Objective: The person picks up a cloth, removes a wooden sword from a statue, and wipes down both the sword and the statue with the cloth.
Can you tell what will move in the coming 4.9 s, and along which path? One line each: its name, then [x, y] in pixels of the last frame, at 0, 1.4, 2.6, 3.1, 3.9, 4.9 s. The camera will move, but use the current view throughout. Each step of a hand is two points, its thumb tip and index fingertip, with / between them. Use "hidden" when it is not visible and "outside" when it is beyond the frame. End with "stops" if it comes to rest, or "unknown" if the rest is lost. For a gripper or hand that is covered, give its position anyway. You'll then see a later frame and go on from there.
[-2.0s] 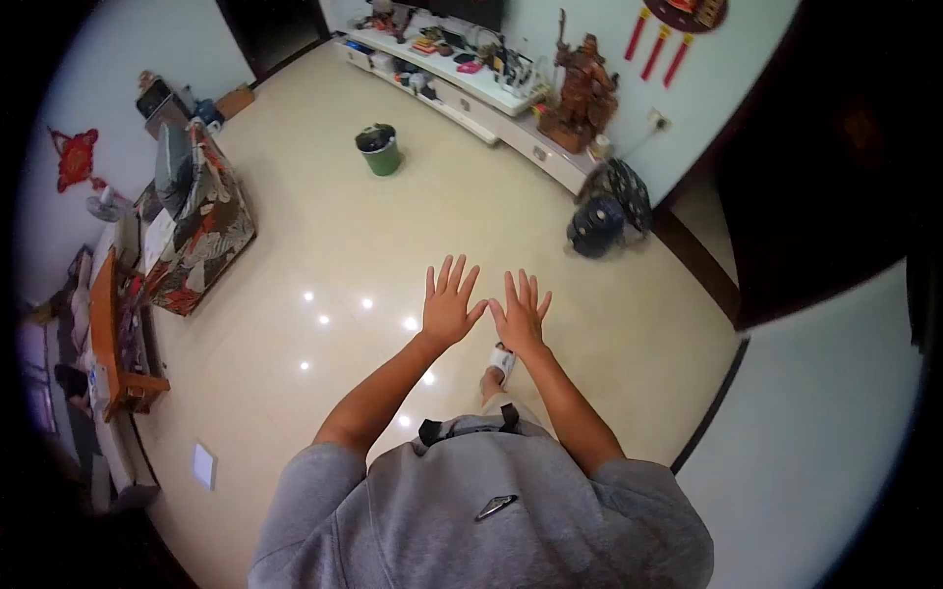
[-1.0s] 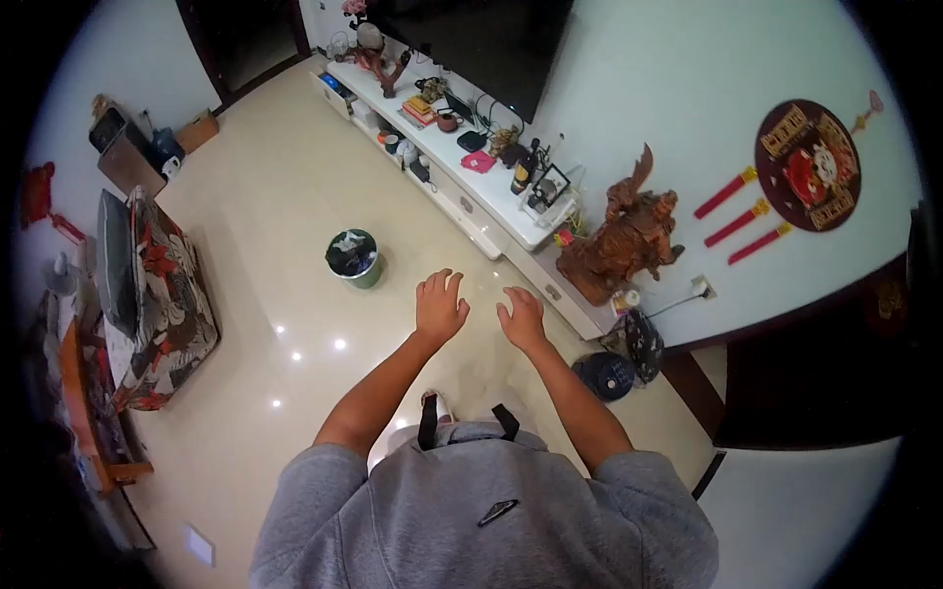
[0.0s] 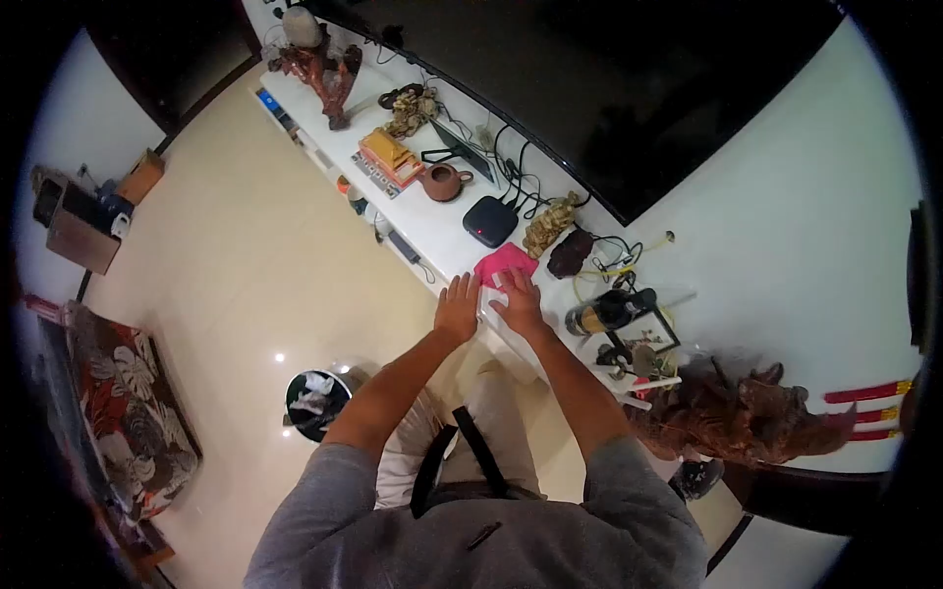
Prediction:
pink cloth: [505, 264] [494, 534] [729, 516] [828, 426] [823, 436] [790, 451]
left hand: [469, 314]/[474, 274] [423, 518]/[448, 483] [746, 549]/[777, 516] [854, 428]/[845, 393] [840, 420]/[829, 398] [846, 428]/[836, 401]
right hand: [495, 302]/[501, 274] [581, 529]/[567, 509] [743, 518]/[746, 502] [828, 438]/[844, 415] [819, 459]/[833, 433] [787, 464]/[805, 440]

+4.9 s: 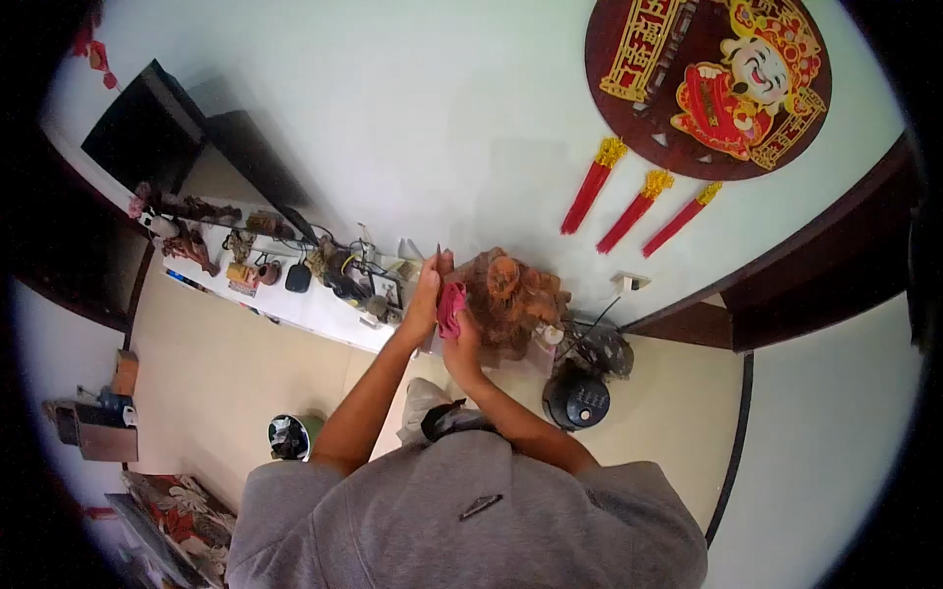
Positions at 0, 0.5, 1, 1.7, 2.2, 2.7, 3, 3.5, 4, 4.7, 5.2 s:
pink cloth: [451, 308] [451, 290] [433, 297] [454, 311] [457, 291] [473, 261] [469, 252] [473, 264] [465, 271] [481, 291] [471, 315]
long-handled carved wooden sword: [439, 265] [439, 265] [439, 265] [429, 299] [413, 272] [432, 233] [420, 220] [430, 111] [479, 220] [481, 257] [464, 278]
left hand: [431, 269]/[442, 252] [424, 268]/[417, 268] [409, 287]/[426, 268] [439, 324]/[425, 276] [418, 275]/[420, 263] [437, 299]/[430, 270] [438, 288]/[442, 275] [421, 239]/[427, 227] [432, 308]/[433, 298] [431, 326]/[421, 308] [449, 330]/[431, 301]
right hand: [448, 319]/[451, 294] [449, 306]/[454, 276] [431, 316]/[433, 281] [449, 327]/[448, 305] [448, 308]/[467, 278] [438, 284]/[466, 246] [437, 268]/[465, 237] [458, 272]/[476, 252] [473, 290]/[469, 262] [490, 293]/[491, 255] [482, 315]/[473, 284]

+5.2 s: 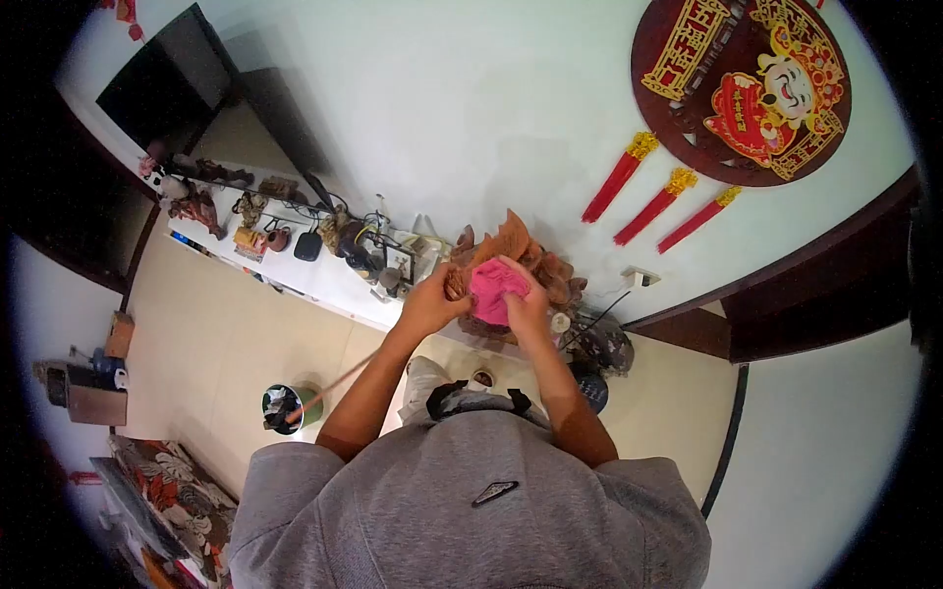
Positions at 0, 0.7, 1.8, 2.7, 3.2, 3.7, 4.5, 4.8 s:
pink cloth: [495, 289] [479, 289] [486, 295] [513, 284] [512, 277] [498, 270] [510, 278] [525, 283]
long-handled carved wooden sword: [491, 252] [501, 266] [514, 269] [524, 256] [500, 246] [477, 284] [482, 302] [487, 302]
left hand: [473, 302]/[455, 272] [468, 313]/[455, 282] [466, 325]/[455, 292] [493, 302]/[480, 271] [477, 279]/[468, 271] [474, 311]/[475, 293] [478, 327]/[477, 313] [467, 331]/[465, 309]
right hand: [506, 289]/[500, 257] [464, 324]/[458, 309] [491, 319]/[481, 305] [518, 309]/[510, 293] [522, 296]/[518, 276] [504, 287]/[505, 268] [519, 297]/[517, 281] [522, 292]/[530, 270]

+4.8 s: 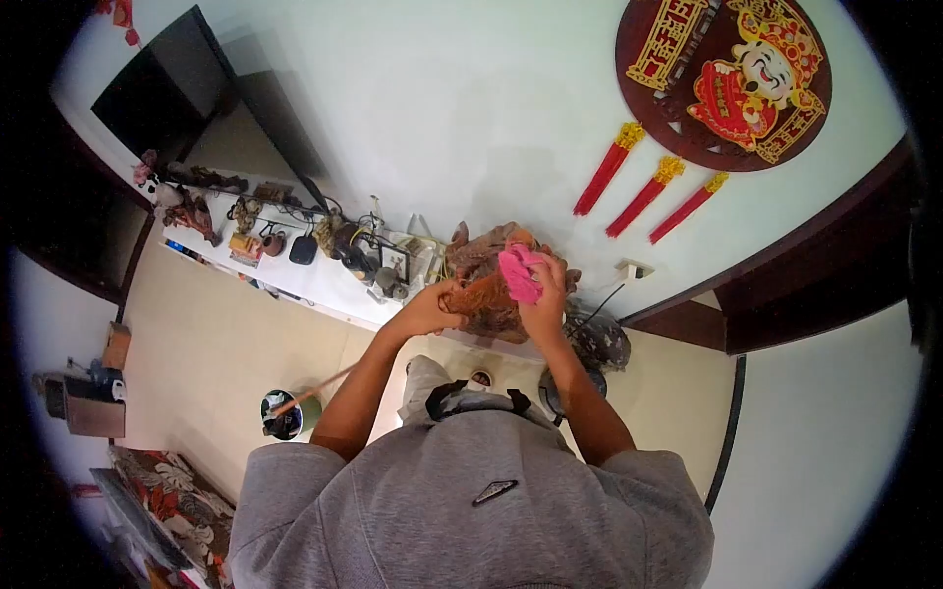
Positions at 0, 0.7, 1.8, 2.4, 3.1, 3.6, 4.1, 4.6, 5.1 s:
pink cloth: [520, 272] [476, 291] [482, 276] [495, 269] [537, 246] [525, 256] [481, 281] [542, 262] [520, 252]
long-handled carved wooden sword: [483, 293] [519, 277] [531, 267] [518, 254] [493, 269] [493, 271] [518, 254] [496, 258] [493, 266]
left hand: [465, 322]/[462, 301] [481, 301]/[467, 271] [476, 304]/[460, 255] [474, 297]/[461, 264] [468, 302]/[455, 270] [479, 299]/[464, 266] [483, 293]/[469, 261] [474, 293]/[461, 275] [479, 302]/[470, 273]
right hand: [518, 282]/[524, 259] [476, 310]/[476, 286] [490, 297]/[486, 271] [496, 289]/[497, 270] [538, 265]/[540, 240] [526, 275]/[527, 254] [491, 298]/[487, 275] [538, 273]/[551, 252] [525, 263]/[528, 243]

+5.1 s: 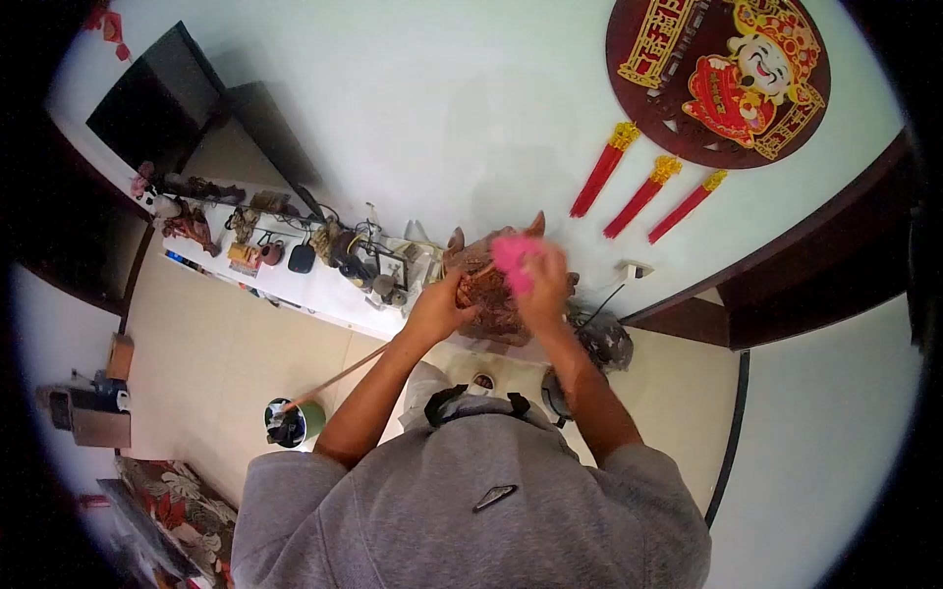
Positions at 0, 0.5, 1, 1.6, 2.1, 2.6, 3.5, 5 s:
pink cloth: [514, 259] [500, 271] [501, 280] [496, 282] [505, 285] [497, 295] [500, 286] [506, 292]
long-handled carved wooden sword: [488, 274] [502, 241] [500, 233] [510, 238] [511, 234] [507, 241] [506, 232] [504, 240]
left hand: [474, 310]/[465, 281] [474, 304]/[464, 273] [478, 292]/[468, 262] [477, 292]/[470, 270] [472, 286]/[472, 269] [467, 282]/[466, 279] [476, 278]/[480, 272] [461, 280]/[465, 285]
right hand: [519, 269]/[522, 249] [499, 289]/[501, 271] [496, 296]/[500, 278] [499, 296]/[501, 279] [501, 298]/[508, 280] [498, 308]/[497, 290] [500, 299]/[501, 282] [506, 302]/[512, 279]

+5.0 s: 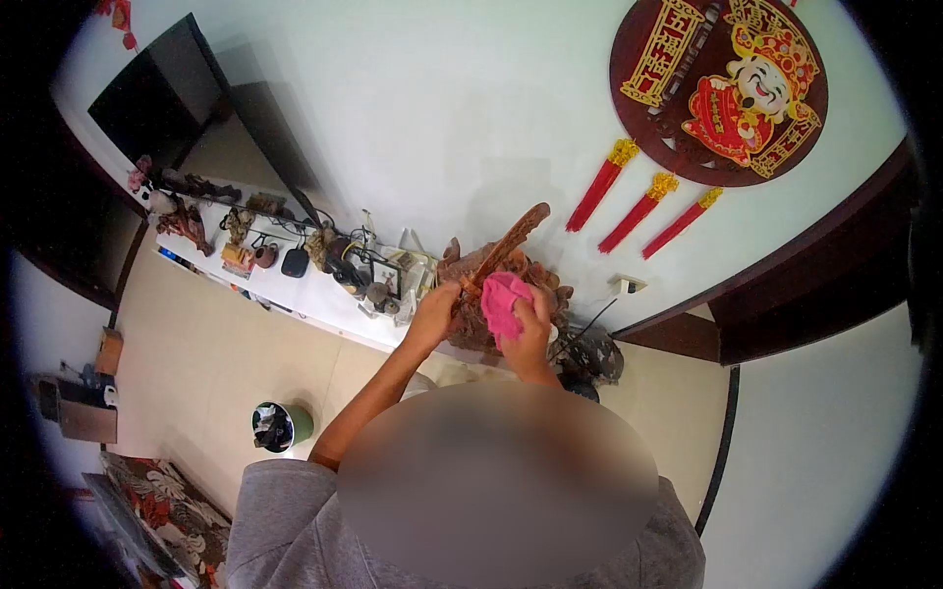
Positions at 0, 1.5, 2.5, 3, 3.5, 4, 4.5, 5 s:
pink cloth: [502, 303] [484, 290] [461, 305] [446, 300] [410, 308] [353, 346] [409, 356] [389, 355]
long-handled carved wooden sword: [501, 252] [504, 260] [468, 214] [444, 212] [351, 238] [286, 315] [280, 331] [282, 335]
left hand: [458, 291]/[461, 296] [465, 316]/[466, 293] [461, 269]/[457, 248] [443, 268]/[437, 243] [375, 313]/[387, 281] [346, 334]/[343, 324] [340, 355]/[337, 346] [339, 357]/[336, 346]
right hand: [501, 314]/[509, 291] [499, 301]/[494, 283] [448, 312]/[461, 280] [431, 306]/[444, 272] [409, 325]/[413, 293] [350, 371]/[349, 334] [410, 366]/[412, 361] [392, 370]/[397, 361]

